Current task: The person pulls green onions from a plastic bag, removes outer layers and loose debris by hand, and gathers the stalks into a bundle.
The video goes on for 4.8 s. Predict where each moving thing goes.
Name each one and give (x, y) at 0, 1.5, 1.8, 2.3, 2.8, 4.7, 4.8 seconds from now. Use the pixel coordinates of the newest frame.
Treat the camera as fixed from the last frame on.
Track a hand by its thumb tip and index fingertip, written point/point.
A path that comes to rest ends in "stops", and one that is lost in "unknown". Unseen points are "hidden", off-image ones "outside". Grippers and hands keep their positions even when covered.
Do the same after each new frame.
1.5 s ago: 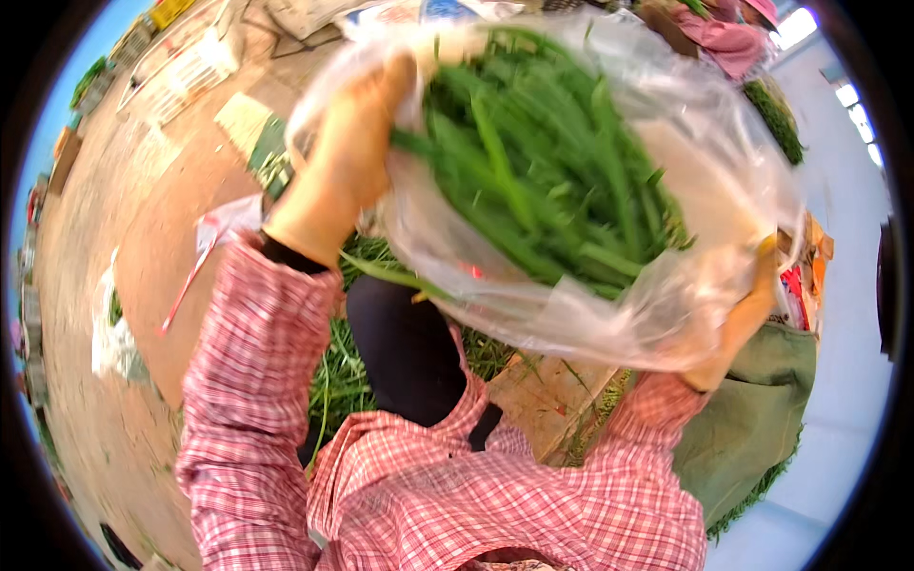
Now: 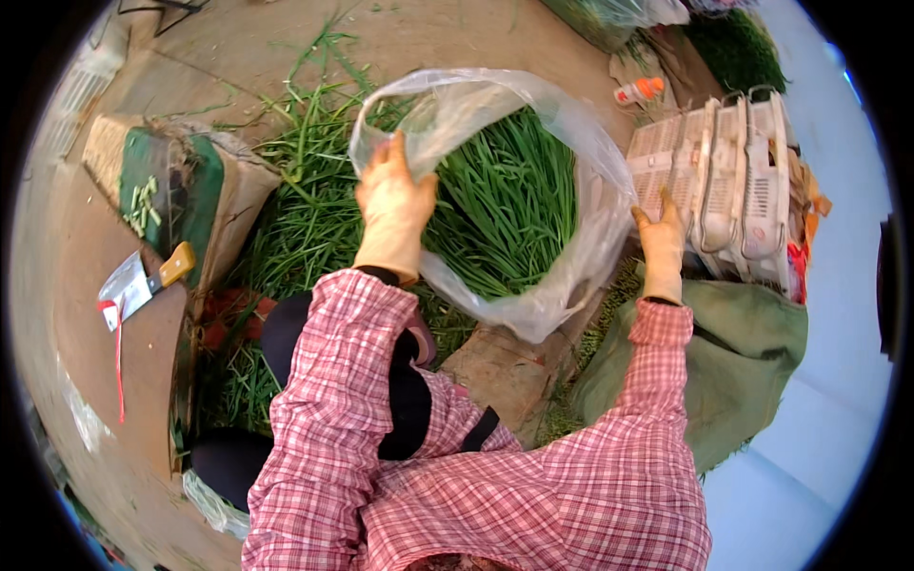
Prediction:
clear plastic bag of green onions: (493, 203) (470, 206) (474, 212) (474, 213) (471, 211) (483, 210) (493, 209)
left hand: (423, 174)/(399, 142) (470, 343)/(462, 320) (469, 338)/(477, 298) (448, 336)/(461, 297) (460, 337)/(465, 307) (458, 351)/(464, 319) (470, 344)/(474, 311)
right hand: (648, 202)/(662, 196) (479, 272)/(481, 258) (535, 267)/(547, 253) (535, 279)/(552, 267) (521, 272)/(530, 262) (503, 319)/(508, 305) (528, 290)/(547, 270)

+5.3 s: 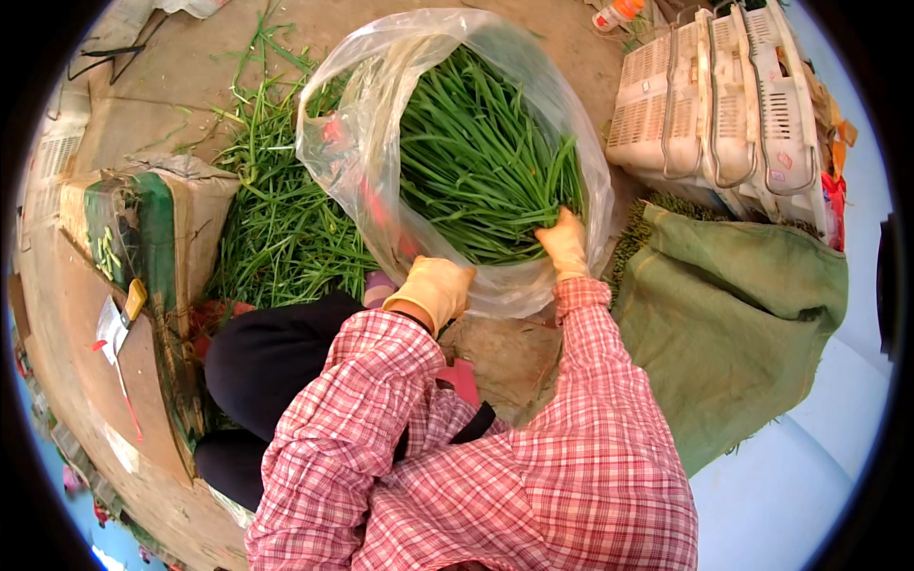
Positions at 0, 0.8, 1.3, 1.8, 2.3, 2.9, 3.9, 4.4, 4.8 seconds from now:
clear plastic bag of green onions: (457, 160) (461, 156) (483, 162) stops
bunch of green onions: (500, 178) (495, 187) (469, 171) (476, 210) (461, 153) (466, 165) (488, 149) (497, 158) (717, 125)
left hand: (460, 306)/(465, 275) (472, 296)/(480, 268) (543, 248)/(584, 222) (528, 228)/(531, 204) (488, 144)/(477, 109) (482, 148)/(490, 134) (511, 127)/(518, 110) (473, 98)/(503, 76) (333, 147)/(305, 92)
right hand: (535, 231)/(554, 207) (517, 250)/(533, 228) (529, 250)/(532, 213) (532, 248)/(540, 229) (544, 236)/(556, 223) (576, 159)/(578, 145) (496, 232)/(499, 209) (480, 132)/(502, 70) (808, 68)/(820, 65)

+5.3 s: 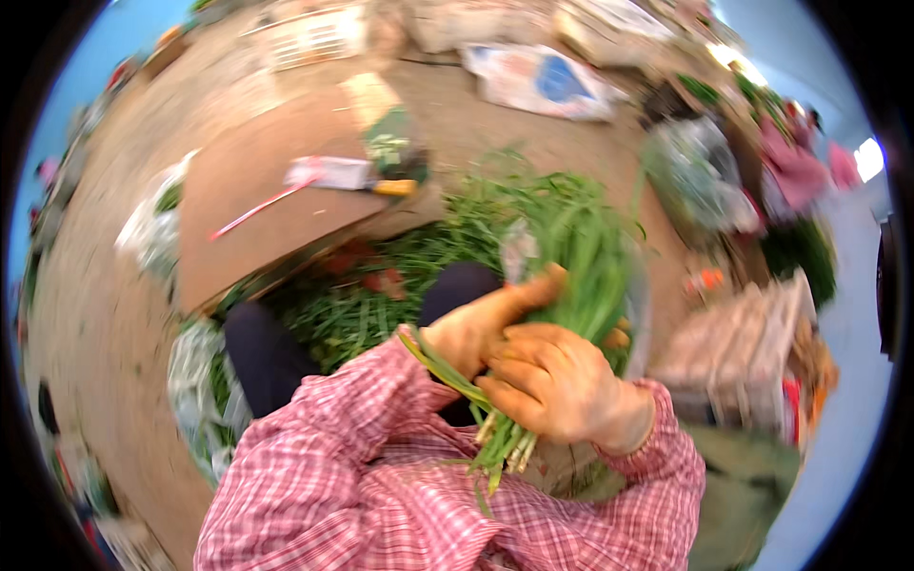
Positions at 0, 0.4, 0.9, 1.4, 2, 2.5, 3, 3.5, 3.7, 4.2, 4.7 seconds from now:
bunch of green onions: (564, 314) (335, 182) (179, 152) (231, 149) (139, 289) (137, 344) (149, 336) (171, 317) (161, 324) (186, 305) (181, 318)
left hand: (551, 288)/(599, 300) (397, 265)/(397, 208) (237, 206)/(212, 173) (249, 185)/(250, 173) (172, 269)/(159, 255) (148, 346)/(135, 331) (137, 332)/(126, 323) (162, 300)/(152, 298) (160, 302)/(151, 302) (181, 283)/(176, 282) (168, 300)/(170, 293)
right hand: (518, 401)/(488, 377) (468, 368)/(430, 306) (167, 200)/(178, 147) (216, 197)/(222, 174) (271, 297)/(289, 257) (248, 310)/(237, 274) (276, 296)/(276, 289) (281, 295)/(290, 299) (301, 276)/(306, 286) (268, 293)/(274, 301) (311, 297)/(314, 295)

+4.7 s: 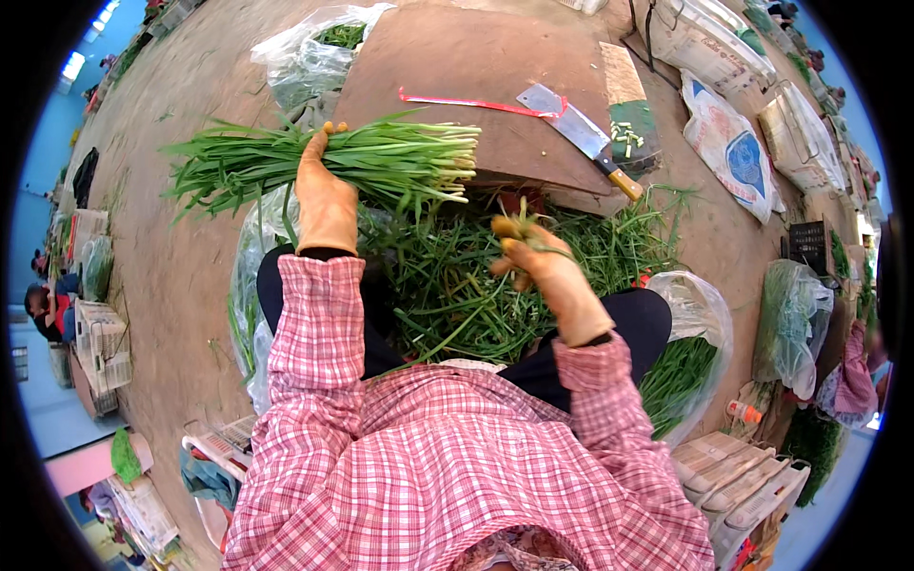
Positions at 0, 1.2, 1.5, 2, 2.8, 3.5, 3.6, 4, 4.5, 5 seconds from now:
bunch of green onions: (321, 160) (323, 165) (351, 164) (353, 163) (344, 170) (323, 173) (319, 180) (298, 182) stops
left hand: (318, 133)/(323, 126) (323, 133)/(330, 128) (347, 135)/(352, 131) (349, 137)/(355, 133) (340, 144)/(331, 138) (326, 158)/(312, 143) (313, 162)/(299, 148) (290, 171)/(271, 155) (276, 179)/(256, 164) (282, 182)/(263, 163)
right hand: (509, 233)/(500, 228) (527, 195)/(516, 194) (486, 203)/(486, 204) (474, 210)/(478, 204) (487, 185)/(489, 191) (480, 205)/(480, 198) (496, 210)/(497, 211) (464, 220)/(470, 207) (508, 229)/(502, 220) (508, 243)/(510, 250)

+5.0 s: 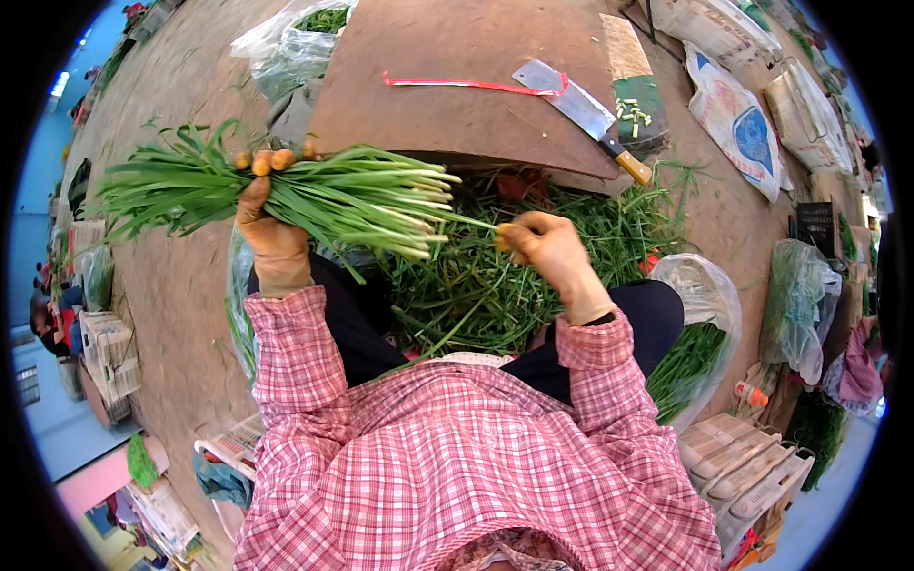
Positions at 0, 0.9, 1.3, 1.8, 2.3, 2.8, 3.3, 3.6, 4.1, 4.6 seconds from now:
bunch of green onions: (278, 188) (283, 185) (287, 182) (272, 188) (260, 211) (265, 204) (291, 179) (292, 176) (300, 175) (317, 175)
left hand: (262, 186)/(241, 167) (267, 181)/(244, 164) (268, 180)/(245, 162) (245, 180)/(224, 165) (233, 207)/(217, 186) (226, 199)/(212, 182) (263, 160)/(248, 147) (283, 153)/(268, 145) (305, 156)/(293, 147) (310, 150)/(310, 142)
right hand: (512, 233)/(513, 240) (457, 212)/(460, 215) (448, 202)/(447, 207) (449, 201)/(456, 195) (496, 205)/(492, 187) (469, 220)/(463, 197) (446, 217)/(437, 211) (442, 205)/(430, 218) (442, 185)/(430, 200) (438, 211)/(431, 216)

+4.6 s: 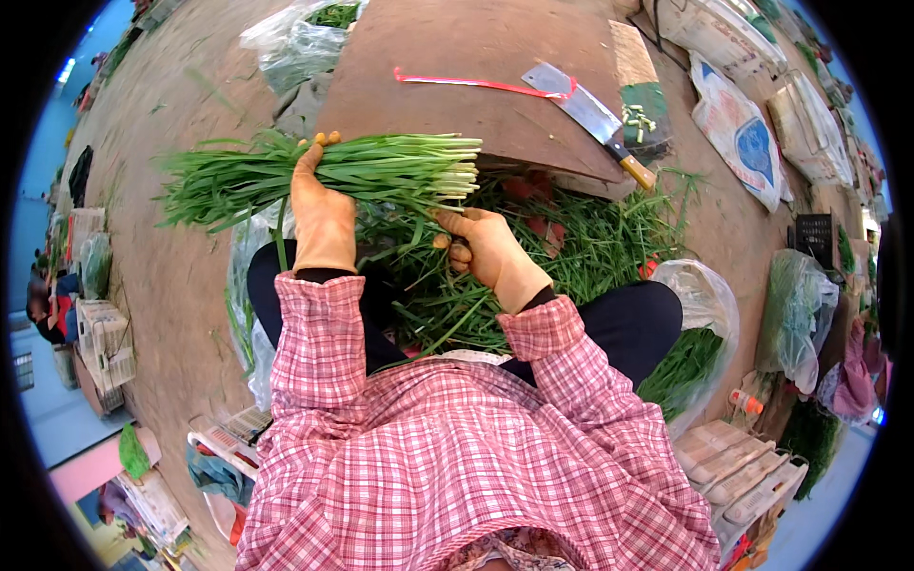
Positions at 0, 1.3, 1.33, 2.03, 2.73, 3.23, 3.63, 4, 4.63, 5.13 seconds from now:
bunch of green onions: (321, 171) (274, 201) (270, 205) (280, 192) (319, 188) (316, 185) (291, 186) (307, 175) (356, 160) (429, 178)
red cloth rag: (537, 204) (536, 233) (537, 217) (384, 172) (433, 172) (457, 197) (469, 223) (488, 271) stops
left hand: (315, 145)/(315, 137) (262, 201)/(238, 185) (260, 204)/(235, 188) (255, 187)/(235, 169) (299, 158)/(289, 153) (301, 157)/(295, 151) (282, 158)/(272, 154) (307, 152)/(294, 142) (320, 143)/(321, 136) (425, 159)/(444, 146)
right hand: (442, 209)/(434, 214) (539, 229)/(532, 204) (537, 225)/(532, 196) (471, 224)/(469, 201) (459, 214)/(447, 195) (457, 215)/(463, 187) (485, 260)/(483, 238) (484, 169)/(485, 160) (467, 217)/(485, 157) (505, 173)/(509, 99)

